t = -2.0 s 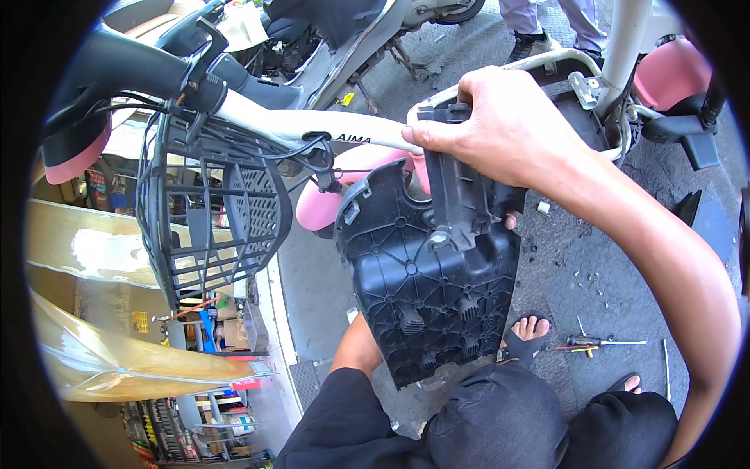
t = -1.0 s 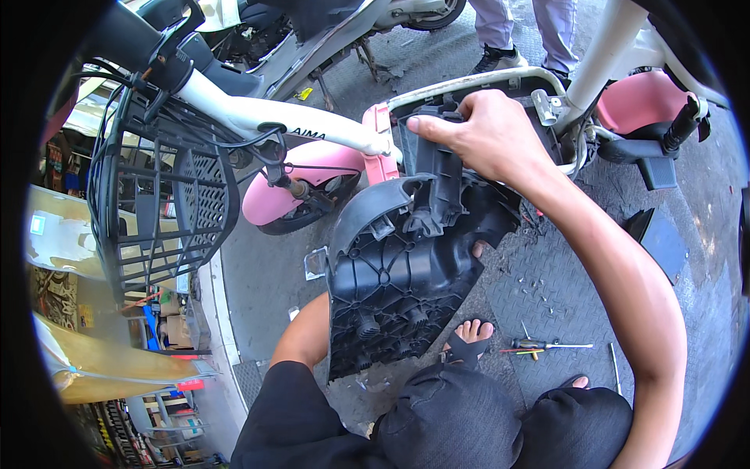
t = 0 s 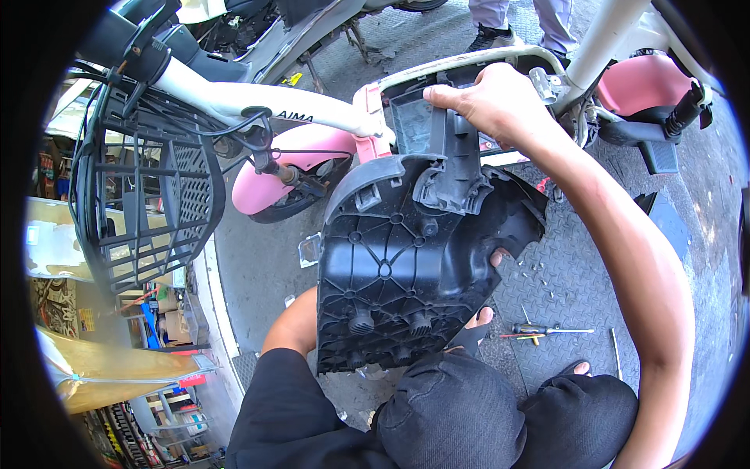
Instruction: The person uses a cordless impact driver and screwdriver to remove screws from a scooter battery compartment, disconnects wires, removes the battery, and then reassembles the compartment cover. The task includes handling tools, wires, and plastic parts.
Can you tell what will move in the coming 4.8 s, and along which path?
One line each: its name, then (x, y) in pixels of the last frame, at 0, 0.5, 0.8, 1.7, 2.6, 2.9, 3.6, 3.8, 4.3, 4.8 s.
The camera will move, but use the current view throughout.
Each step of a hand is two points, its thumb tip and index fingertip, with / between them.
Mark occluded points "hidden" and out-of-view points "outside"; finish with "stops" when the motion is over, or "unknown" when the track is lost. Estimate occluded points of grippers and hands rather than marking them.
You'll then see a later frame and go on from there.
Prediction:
large black plastic footboard cover: (408, 267) (402, 266) (409, 267) (462, 183) (463, 186) (447, 244) (396, 285) stops
narrow black plastic trim cover: (452, 155) (455, 156) (465, 146) (580, 96) (551, 147) (537, 133) (577, 48) (571, 56) (571, 56) (569, 70)
left hand: (389, 248)/(423, 222) (393, 241)/(425, 221) (430, 231)/(455, 218) (516, 114)/(495, 77) (499, 141)/(479, 103) (447, 224)/(425, 182) (416, 259)/(406, 235) stops
right hand: (423, 97)/(478, 114) (433, 94)/(484, 117) (449, 98)/(483, 124) (623, 101)/(603, 59) (571, 156)/(570, 136) (544, 163)/(540, 135) (603, 66)/(596, 46) (610, 77)/(600, 52) (577, 61)/(622, 55) (578, 64)/(613, 67)

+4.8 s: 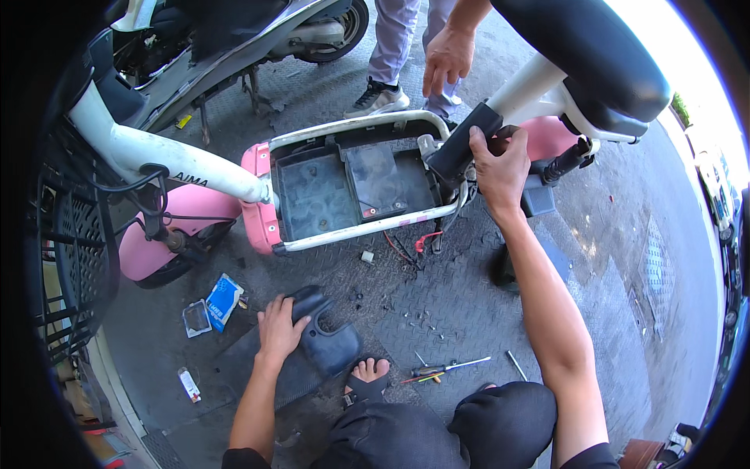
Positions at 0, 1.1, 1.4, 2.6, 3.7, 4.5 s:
narrow black plastic trim cover: (464, 144) (445, 183) (446, 157) (447, 134) stops
dark green scooter battery: (375, 179) (375, 179) (375, 179) (363, 178) (553, 341) (547, 329)
left hand: (306, 320)/(290, 300) (314, 314)/(301, 290) (334, 268)/(319, 250) (371, 171)/(346, 135) (566, 351)/(594, 301) (394, 392)/(395, 379)
right hand: (470, 134)/(502, 133) (462, 171)/(450, 167) (451, 138)/(439, 137) (580, 205)/(572, 201) (488, 396)/(490, 390) (461, 398)/(464, 393)

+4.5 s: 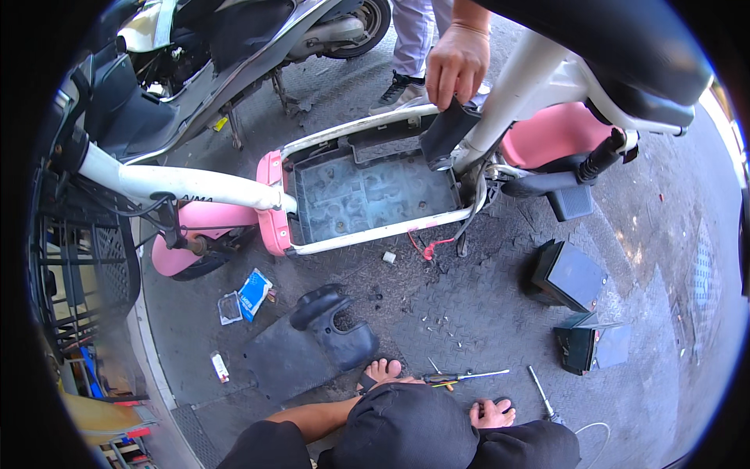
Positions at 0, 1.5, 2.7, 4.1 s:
narrow black plastic trim cover: (446, 134) (410, 111) (408, 137) (408, 133)
left hand: (410, 392)/(414, 379) (418, 142)/(418, 121) (424, 165)/(417, 149) (425, 168)/(420, 142)

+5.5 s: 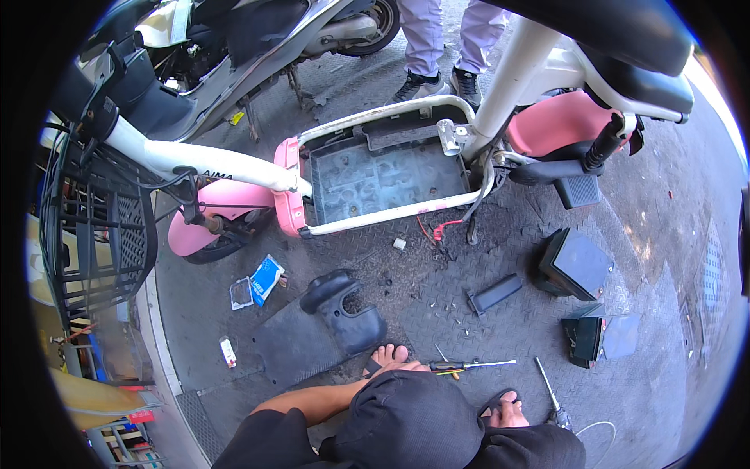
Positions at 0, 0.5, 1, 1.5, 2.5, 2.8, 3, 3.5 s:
left hand: (420, 384)/(424, 371) (423, 384)/(430, 371) (427, 381)/(433, 373) (427, 384)/(436, 373) (423, 385)/(434, 376) (423, 387)/(428, 373) (418, 395)/(421, 380) (398, 402)/(391, 365)
right hand: (496, 412)/(501, 404) (574, 419)/(588, 405) (576, 380)/(583, 369) (585, 375)/(592, 368) (598, 365)/(608, 351) (595, 428)/(608, 415) outside unknown

